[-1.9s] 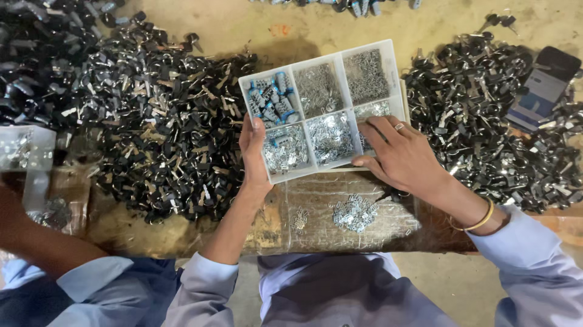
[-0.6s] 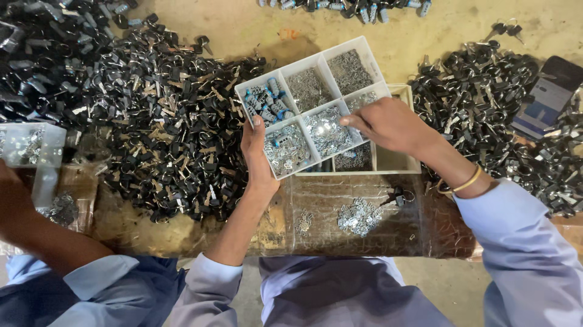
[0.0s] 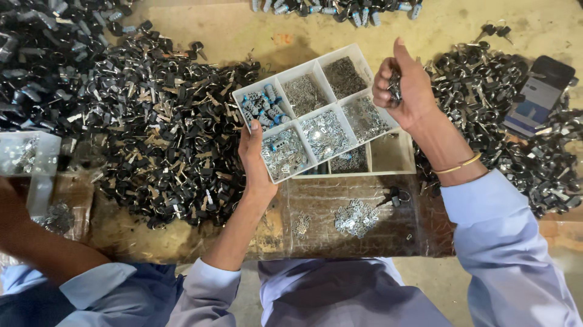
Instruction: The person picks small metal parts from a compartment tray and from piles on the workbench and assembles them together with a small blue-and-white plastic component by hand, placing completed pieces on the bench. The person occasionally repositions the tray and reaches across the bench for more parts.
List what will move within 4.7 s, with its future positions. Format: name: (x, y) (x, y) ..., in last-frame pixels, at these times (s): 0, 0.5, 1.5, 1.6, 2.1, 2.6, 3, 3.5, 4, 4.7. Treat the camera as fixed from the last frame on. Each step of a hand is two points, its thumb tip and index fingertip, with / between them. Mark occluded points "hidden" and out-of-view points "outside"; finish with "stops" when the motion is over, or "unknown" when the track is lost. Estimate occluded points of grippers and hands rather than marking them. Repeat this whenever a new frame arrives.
translucent six-compartment tray: (315, 114) (309, 114) (301, 117) (300, 118) (297, 117) (298, 117) (301, 117) (303, 117) (308, 117) (324, 126)
handful of small silver metal wafers: (394, 88) (358, 143) (303, 225) (303, 225) (307, 222) (306, 218) stops
left hand: (253, 125)/(263, 116) (250, 127)/(258, 116) (243, 132)/(253, 122) (241, 132)/(251, 122) (241, 133)/(252, 124) (242, 132)/(252, 123) (244, 133)/(253, 122) (245, 130)/(253, 121) (250, 131)/(256, 120) (262, 137)/(270, 122)
right hand: (401, 33)/(389, 73) (400, 93)/(404, 127) (302, 202)/(300, 224) (304, 201)/(300, 224) (310, 195)/(295, 206) (278, 246)/(275, 212) (261, 258)/(280, 204) (318, 243)/(327, 204) (321, 258)/(335, 214) (314, 183)/(316, 139)

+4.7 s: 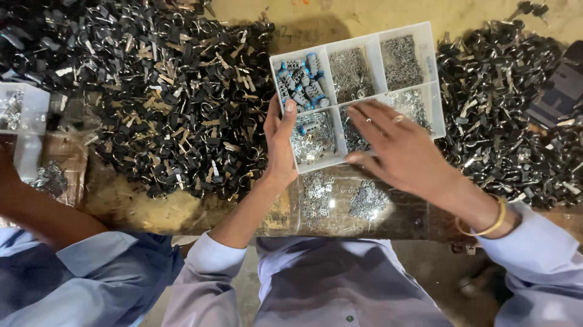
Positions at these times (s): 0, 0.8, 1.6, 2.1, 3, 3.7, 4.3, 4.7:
translucent six-compartment tray: (357, 97) (345, 91) (347, 90) (343, 86) (344, 87) (347, 85) stops
handful of bluish silver metal wafers: hidden (348, 121) (355, 104) (400, 156) (366, 196) (376, 182) stops
left hand: (289, 105)/(294, 90) (279, 100)/(285, 93) (282, 99)/(286, 92) (276, 98)/(284, 93) (278, 98)/(286, 93) (281, 98)/(291, 93) (285, 97)/(294, 90) (287, 98)/(294, 90)
right hand: (345, 160)/(352, 110) (324, 138)/(343, 130) (346, 72)/(353, 109) (403, 119)/(395, 157) (362, 194)/(367, 178) (350, 221)/(365, 184) (397, 208)/(408, 183) (355, 234)/(380, 197)

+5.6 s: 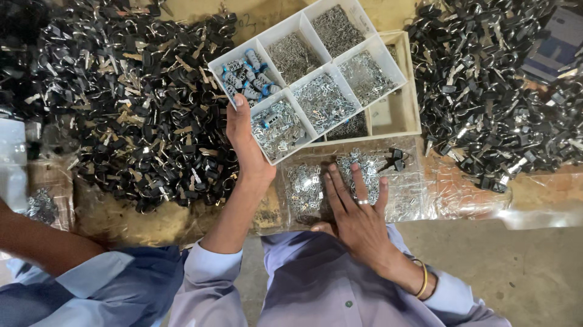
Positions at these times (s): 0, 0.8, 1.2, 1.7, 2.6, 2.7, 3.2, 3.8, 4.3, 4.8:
translucent six-compartment tray: (307, 77) (307, 78) (304, 77) (306, 79) (307, 77) (307, 78) (311, 78) (326, 86) (315, 84) (311, 89)
black-headed keys on a ring: (394, 161) (394, 161) (402, 162) (413, 150) (413, 150) (413, 150) (405, 148) (398, 150) (393, 152) (393, 152)
handful of bluish silver metal wafers: (357, 177) (352, 176) (356, 181) (352, 179) (351, 176) (350, 177) (357, 193) stops
left hand: (237, 102)/(248, 92) (238, 99)/(250, 91) (234, 101)/(247, 92) (236, 101)/(248, 89) (238, 100)/(251, 89) (236, 100)/(251, 89) (239, 103)/(253, 91) (247, 108)/(259, 89) (233, 110)/(244, 96) (236, 111)/(244, 95)
right hand: (312, 225)/(330, 174) (331, 212)/(354, 161) (403, 172)/(407, 159) (353, 206)/(381, 159) (330, 224)/(355, 170) (335, 221)/(357, 170) (407, 156)/(408, 141) (343, 144)/(336, 132) (295, 152)/(274, 134) (294, 171)/(266, 154)

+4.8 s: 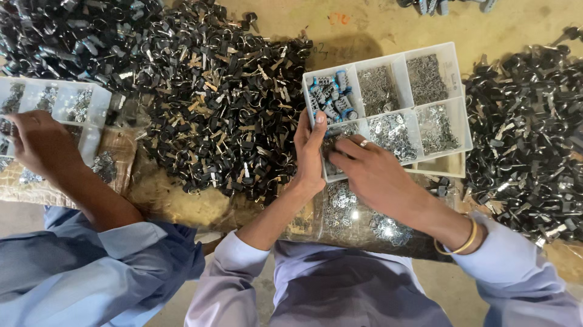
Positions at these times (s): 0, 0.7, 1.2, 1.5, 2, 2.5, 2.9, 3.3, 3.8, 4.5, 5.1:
translucent six-compartment tray: (387, 112) (386, 113) (387, 118) (382, 115) (380, 113) (371, 107) (361, 99) (358, 95) (354, 94) (347, 95) (346, 95)
handful of shiny flat metal pieces: (340, 155) (340, 155) (340, 155) (334, 161) (335, 159) (328, 158) (322, 144) (319, 135) hidden hidden (345, 108)
left hand: (320, 116)/(324, 106) (317, 119)/(322, 106) (321, 121)/(327, 111) (315, 120)/(321, 108) (313, 119)/(316, 103) (306, 119)/(309, 106) (292, 116)/(299, 107) (288, 113)/(297, 108) (288, 111)/(298, 106) (287, 112)/(293, 105) (288, 112)/(289, 105)
right hand: (355, 178)/(334, 158) (349, 172)/(342, 159) (351, 127)/(343, 116) (348, 171)/(324, 147) (354, 167)/(334, 142) (334, 175)/(321, 147) (312, 175)/(313, 157) (293, 177)/(320, 160) (295, 161)/(323, 160) (286, 145)/(318, 148) (360, 55)/(346, 107)

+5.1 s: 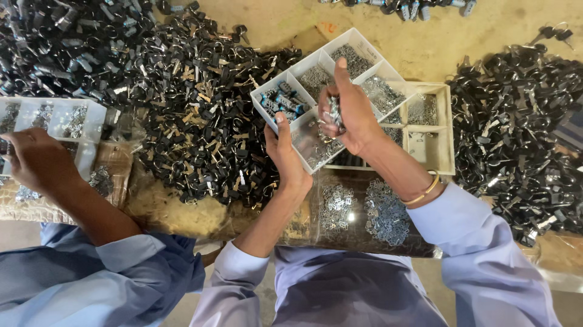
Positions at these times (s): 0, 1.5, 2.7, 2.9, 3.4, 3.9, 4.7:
translucent six-compartment tray: (334, 100) outside outside outside outside hidden hidden
handful of shiny flat metal pieces: (334, 113) hidden hidden hidden hidden hidden (470, 220)
left hand: (279, 118)/(280, 112) outside outside outside (472, 216)/(472, 184) (465, 209)/(471, 182) (468, 217)/(469, 182)
right hand: (344, 61)/(334, 111) outside outside outside/(581, 242) (515, 195)/(490, 221) (495, 200)/(467, 216) (511, 212)/(475, 194)

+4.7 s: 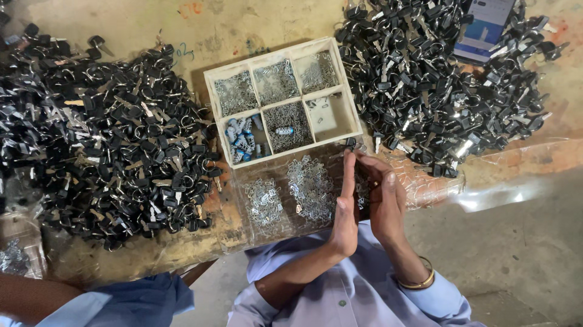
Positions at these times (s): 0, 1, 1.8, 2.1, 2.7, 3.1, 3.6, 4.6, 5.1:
black-headed keys on a ring: (352, 144) (352, 144) (352, 144) (352, 144) (352, 144) (352, 144) (349, 149) (295, 130) (301, 131)
handful of shiny flat metal pieces: (363, 191) (348, 188) (352, 186) (350, 187) (350, 185) (352, 188) stops
left hand: (337, 203)/(347, 154) (324, 273)/(330, 208) (166, 143)/(155, 102) (181, 143)/(177, 107) (199, 139)/(204, 114) (199, 142)/(204, 115) (225, 258)/(226, 263) (230, 270)/(228, 270) (250, 193)/(243, 172)
right hand: (393, 174)/(364, 161) (421, 196)/(370, 156) (325, 237)/(337, 196) (316, 232)/(326, 192) (322, 223)/(335, 182) (327, 228)/(338, 185) (347, 159)/(348, 148) (266, 144)/(264, 132) (263, 157)/(261, 139)

